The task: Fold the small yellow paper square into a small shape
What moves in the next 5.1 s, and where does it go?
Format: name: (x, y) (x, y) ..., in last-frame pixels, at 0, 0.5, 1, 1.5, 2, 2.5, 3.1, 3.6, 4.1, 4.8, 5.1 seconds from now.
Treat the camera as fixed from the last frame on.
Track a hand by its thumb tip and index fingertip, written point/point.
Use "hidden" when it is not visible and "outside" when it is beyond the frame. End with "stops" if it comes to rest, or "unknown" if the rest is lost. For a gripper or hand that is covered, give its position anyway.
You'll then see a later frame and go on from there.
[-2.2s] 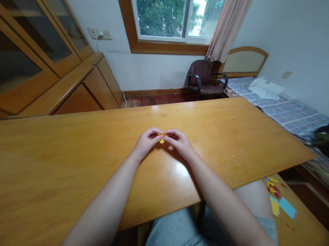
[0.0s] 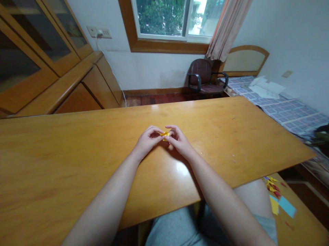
right hand: (166, 137)/(166, 129) (164, 141)/(164, 131) (165, 139)/(166, 132) (167, 136)/(165, 136) (168, 136)/(165, 136) (169, 134)/(166, 133) (166, 136)/(165, 133) (168, 135)/(166, 133) (168, 134)/(166, 135) stops

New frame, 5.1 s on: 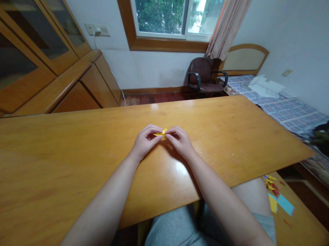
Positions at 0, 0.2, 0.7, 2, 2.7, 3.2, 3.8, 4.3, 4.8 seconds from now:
right hand: (167, 136)/(165, 136) (167, 136)/(165, 135) (168, 134)/(167, 135) (164, 137)/(165, 134) (166, 134)/(166, 130) (164, 137)/(165, 130) (164, 137)/(165, 128) (166, 136)/(163, 135) (168, 135)/(166, 135)

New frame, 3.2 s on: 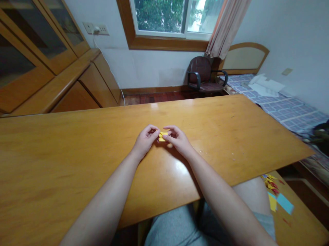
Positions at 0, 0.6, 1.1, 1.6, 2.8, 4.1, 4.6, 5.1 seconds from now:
right hand: (164, 137)/(165, 130) (164, 136)/(165, 128) (165, 136)/(163, 134) (168, 134)/(166, 134) (170, 134)/(167, 134) (165, 135)/(164, 133) stops

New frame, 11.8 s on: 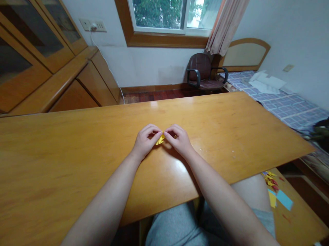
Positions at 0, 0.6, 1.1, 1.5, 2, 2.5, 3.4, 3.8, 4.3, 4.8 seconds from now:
small yellow folded paper: (161, 139) (160, 136) (159, 133) (161, 134) (162, 133) (161, 132) stops
left hand: (161, 133)/(161, 135) (158, 130)/(158, 132) (155, 127)/(155, 128) (157, 129)/(156, 130) (158, 131)/(158, 128) (159, 131)/(160, 129) (159, 130)/(156, 129) (157, 129)/(155, 127) (161, 132)/(157, 131) (161, 132)/(159, 130)
right hand: (165, 134)/(165, 136) (166, 132)/(163, 133) (163, 135)/(163, 127) (164, 136)/(164, 126) (167, 135)/(164, 127) (164, 135)/(164, 127) (166, 132)/(165, 133) (167, 132)/(167, 129) (166, 133)/(164, 132) (165, 133)/(164, 133)

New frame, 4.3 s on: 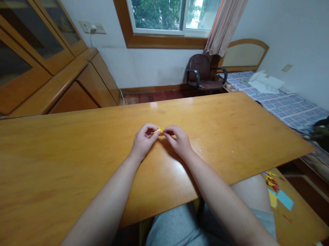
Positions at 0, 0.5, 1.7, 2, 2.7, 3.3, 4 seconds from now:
right hand: (165, 134)/(163, 133) (165, 134)/(163, 134) (164, 135)/(163, 133) (164, 135)/(163, 134) (165, 135)/(163, 134) (162, 137)/(164, 131) (165, 133)/(169, 126)

